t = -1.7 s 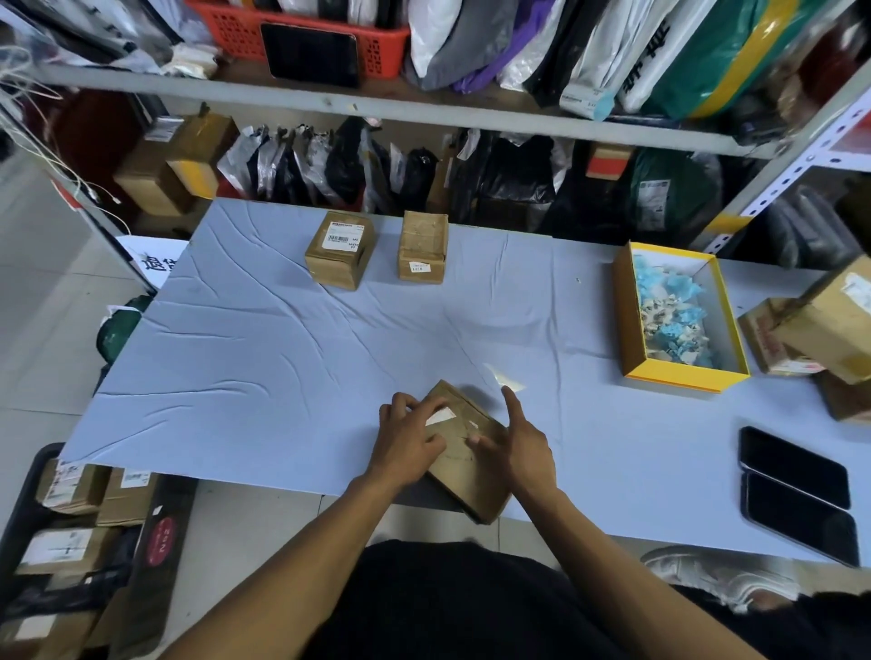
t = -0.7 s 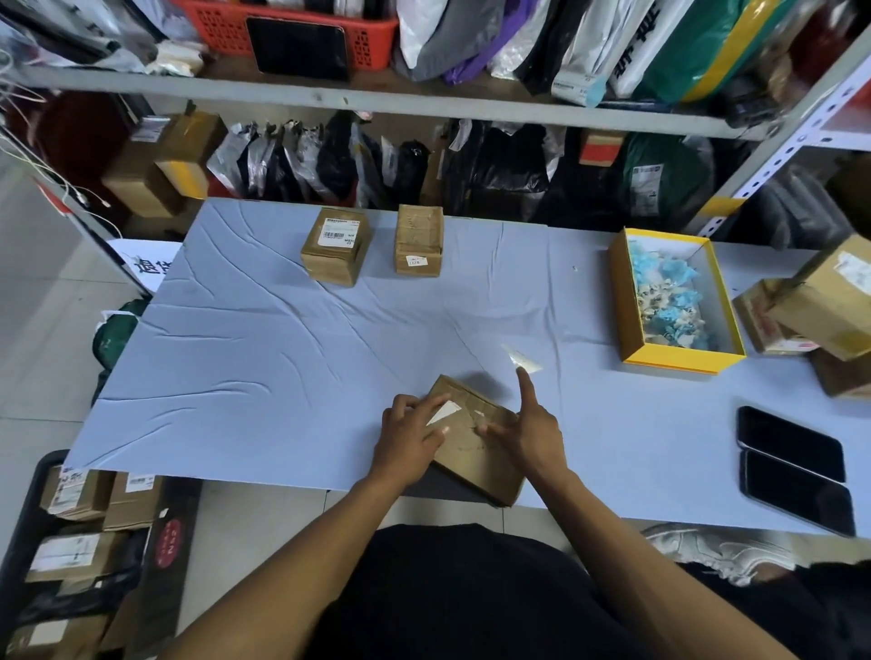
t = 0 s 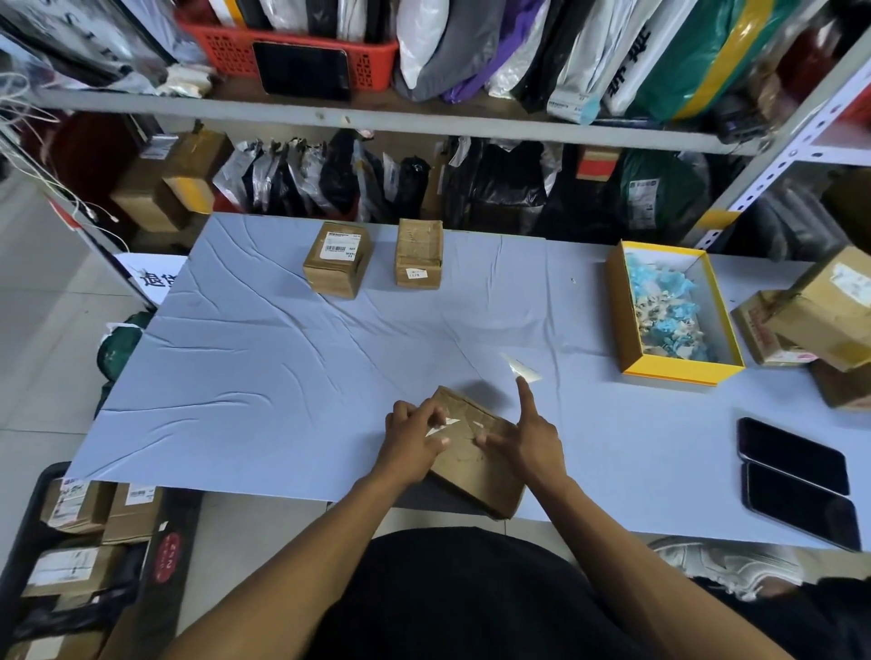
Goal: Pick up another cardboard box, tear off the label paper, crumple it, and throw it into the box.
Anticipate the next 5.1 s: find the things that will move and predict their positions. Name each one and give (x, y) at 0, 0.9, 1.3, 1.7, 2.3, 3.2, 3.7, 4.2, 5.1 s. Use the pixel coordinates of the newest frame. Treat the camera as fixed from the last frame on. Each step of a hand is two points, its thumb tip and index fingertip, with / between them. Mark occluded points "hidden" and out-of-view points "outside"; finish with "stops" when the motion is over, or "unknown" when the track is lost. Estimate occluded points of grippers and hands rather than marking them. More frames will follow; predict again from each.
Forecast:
wide brown cardboard box: (474, 453) (474, 436) (466, 427) (463, 427) (461, 428) (467, 425) (458, 422) (477, 420) (484, 429)
torn white label paper: (523, 370) (540, 356) (504, 354) (507, 361) (508, 363) (446, 343) (463, 332) (501, 323) (519, 350)
small white label scrap: (442, 426) (444, 422) (436, 418) (432, 418) (419, 404) (417, 349) (425, 353) (446, 351) (468, 353)
left hand: (446, 435)/(448, 418) (438, 413)/(442, 414) (427, 409)/(431, 413) (422, 409)/(429, 416) (409, 394)/(416, 396) (442, 448)/(428, 349) (450, 456)/(430, 356) (472, 447)/(450, 359) (492, 389)/(481, 350)
right hand: (474, 432)/(521, 377) (489, 412)/(538, 361) (457, 443)/(510, 369) (455, 443)/(509, 372) (456, 443)/(508, 374) (450, 406)/(454, 344) (454, 447)/(471, 356) (479, 431)/(505, 344) (505, 397)/(521, 357)

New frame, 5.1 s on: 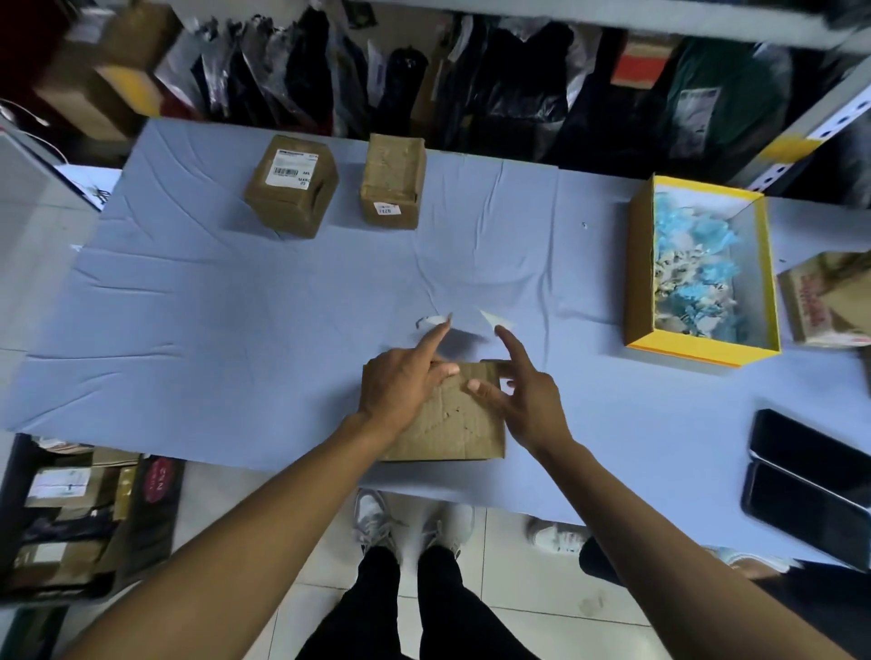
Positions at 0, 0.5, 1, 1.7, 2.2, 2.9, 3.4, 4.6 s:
torn white label paper: (494, 321) (450, 327) (424, 234) (417, 237) (431, 226) (407, 210) (465, 231) (746, 284)
left hand: (457, 367)/(448, 318) (441, 313)/(439, 294) (408, 206)/(416, 198) (407, 197)/(409, 191) (416, 202)/(407, 188) (401, 201)/(404, 188) (459, 217)/(444, 248) (741, 308)/(731, 296)
right hand: (470, 380)/(497, 328) (464, 309)/(460, 308) (447, 186)/(438, 204) (449, 213)/(422, 202) (429, 189)/(431, 184) (431, 185)/(427, 203) (469, 237)/(477, 260) (773, 284)/(746, 289)

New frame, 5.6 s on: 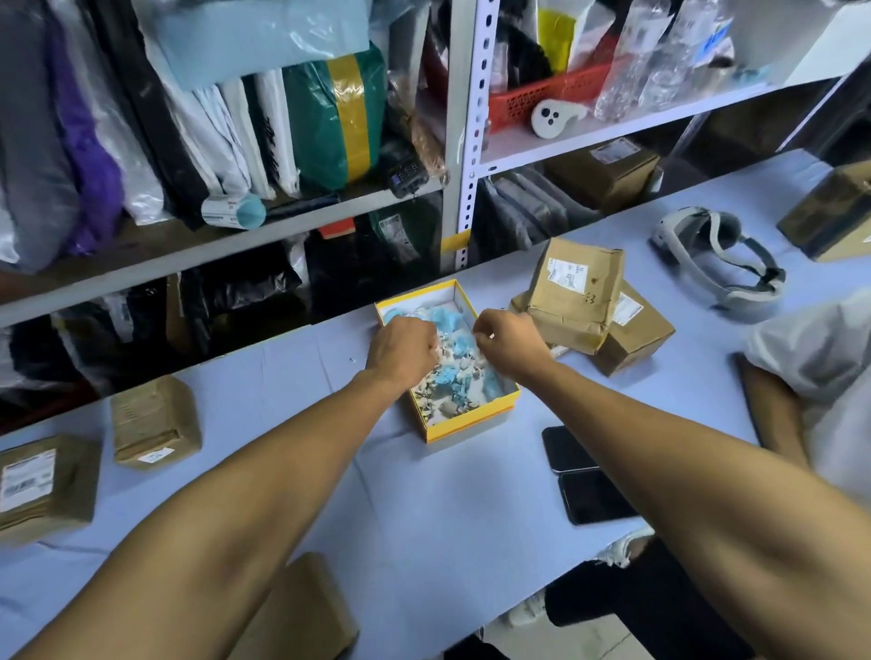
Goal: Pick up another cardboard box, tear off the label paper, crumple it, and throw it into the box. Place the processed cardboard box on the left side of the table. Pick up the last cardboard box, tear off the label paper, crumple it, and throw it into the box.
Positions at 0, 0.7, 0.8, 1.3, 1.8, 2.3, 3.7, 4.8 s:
wide brown cardboard box: (302, 615) (302, 615) (302, 615) (289, 617) (203, 637) outside outside outside
small brown cardboard box: (44, 487) (44, 487) (44, 487) (44, 487) (44, 487) (44, 487) (59, 507) outside
white barcode label: (27, 479) (27, 479) (27, 479) (27, 479) (27, 479) (27, 479) (42, 509) outside
left hand: (424, 347)/(428, 350) (410, 391)/(390, 345) (373, 418)/(349, 371) outside/(156, 623) outside outside (28, 579)/(5, 506) outside
right hand: (486, 333)/(480, 337) (451, 361)/(441, 352) (418, 384)/(409, 376) (284, 630)/(291, 553) outside/(203, 614) outside (17, 561)/(34, 491) outside/(252, 632)

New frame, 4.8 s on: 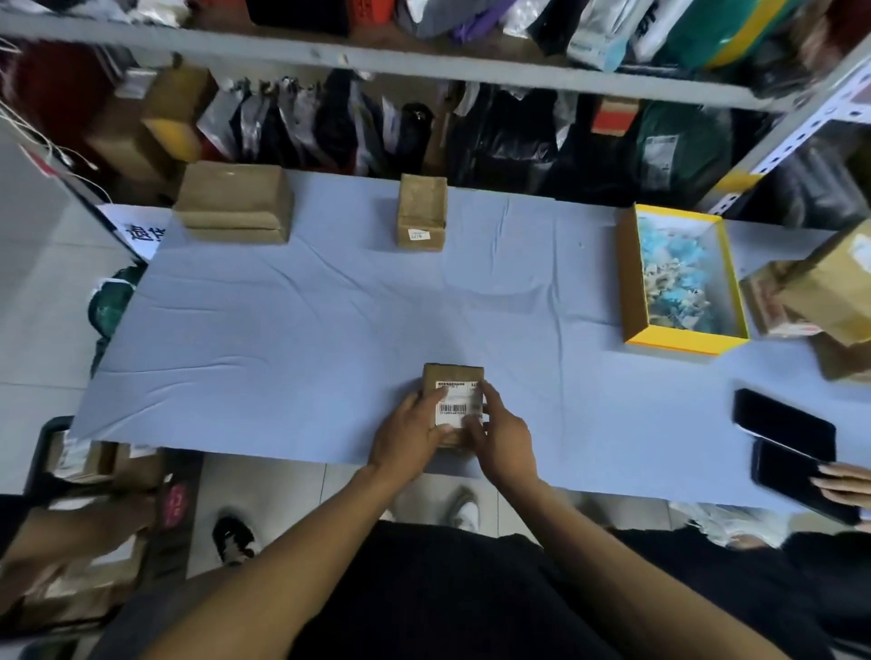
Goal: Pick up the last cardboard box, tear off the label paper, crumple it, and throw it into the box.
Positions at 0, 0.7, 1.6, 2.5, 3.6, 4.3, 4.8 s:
left hand: (447, 423)/(441, 383) (454, 427)/(446, 371) (448, 423)/(444, 364) (448, 424)/(446, 364) (450, 435)/(440, 369) stops
right hand: (471, 413)/(480, 380) (471, 412)/(479, 386) (472, 397)/(475, 386) (475, 394)/(476, 395) (475, 391)/(476, 394) (474, 396)/(479, 399) (473, 393)/(479, 401)

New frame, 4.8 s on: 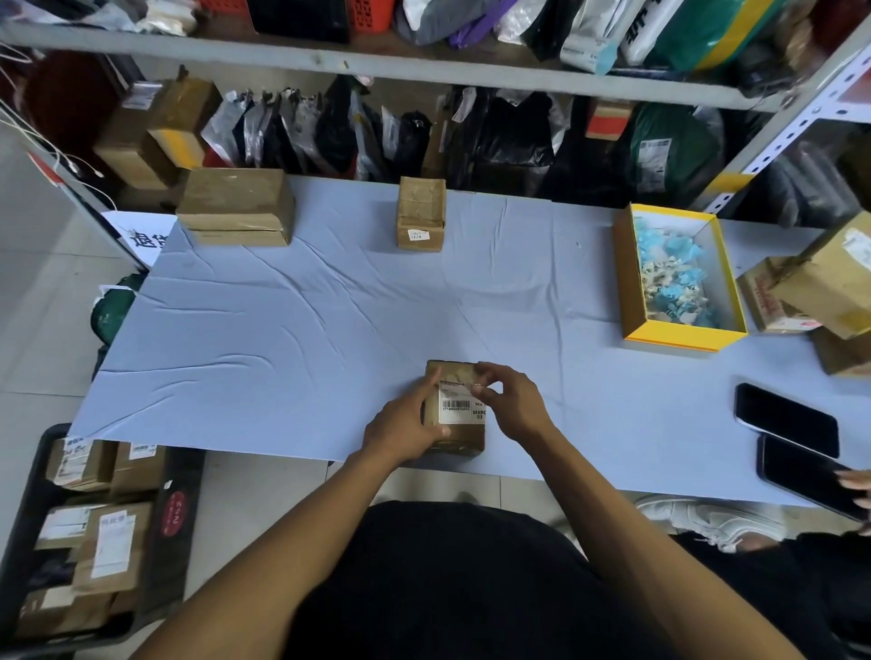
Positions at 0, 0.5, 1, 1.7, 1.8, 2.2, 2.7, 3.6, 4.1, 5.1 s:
white barcode label: (460, 404) (460, 404) (461, 404) (461, 403) (462, 403) (462, 404) (462, 402) (474, 391) (498, 314) (508, 307)
right hand: (473, 385)/(480, 393) (473, 387)/(481, 395) (474, 383)/(482, 393) (480, 383)/(483, 390) (480, 383)/(483, 390) (478, 386)/(486, 392) (481, 385)/(487, 392) (495, 376)/(497, 383) (492, 367)/(513, 332) (466, 423)/(492, 334)

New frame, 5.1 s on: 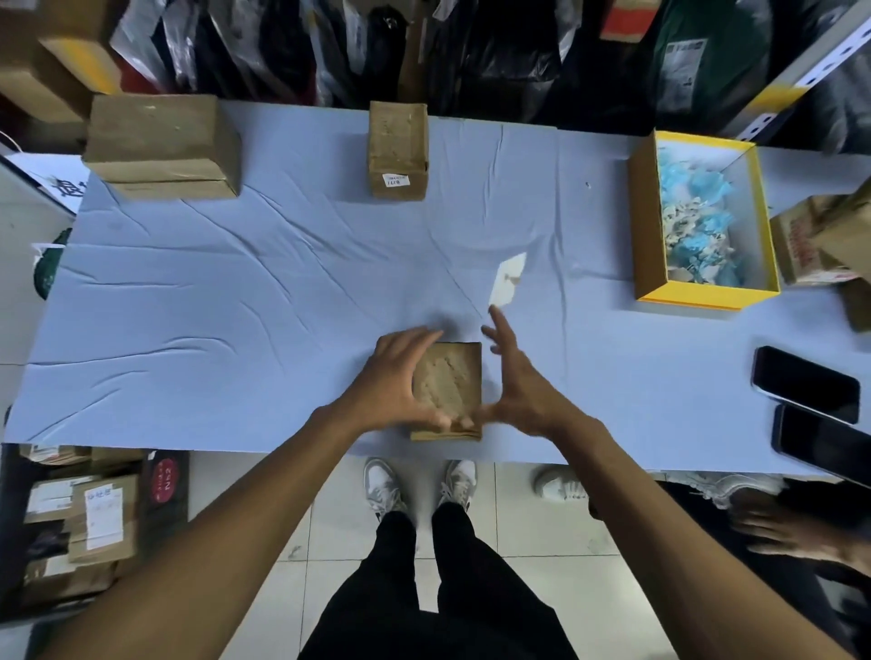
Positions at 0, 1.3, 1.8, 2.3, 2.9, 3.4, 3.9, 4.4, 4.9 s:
small brown cardboard box: (446, 389) (453, 400) (449, 416) stops
white barcode label: (508, 279) (459, 302) (423, 284) (431, 279) (484, 288) (493, 278) (498, 265) (483, 265) (482, 246)
left hand: (450, 420)/(437, 333) (438, 327)/(428, 359) (426, 282)/(429, 275) (416, 279)/(412, 273) (464, 281)/(468, 263) (480, 271)/(478, 259) (489, 231)/(478, 240) (503, 245)/(484, 241) (488, 231)/(486, 223)
right hand: (460, 419)/(489, 310) (465, 346)/(464, 307) (465, 284)/(426, 286) (475, 262)/(444, 270) (481, 257)/(489, 249) (499, 244)/(491, 244) (497, 255)/(499, 235) (503, 234)/(496, 236) (489, 234)/(491, 214)

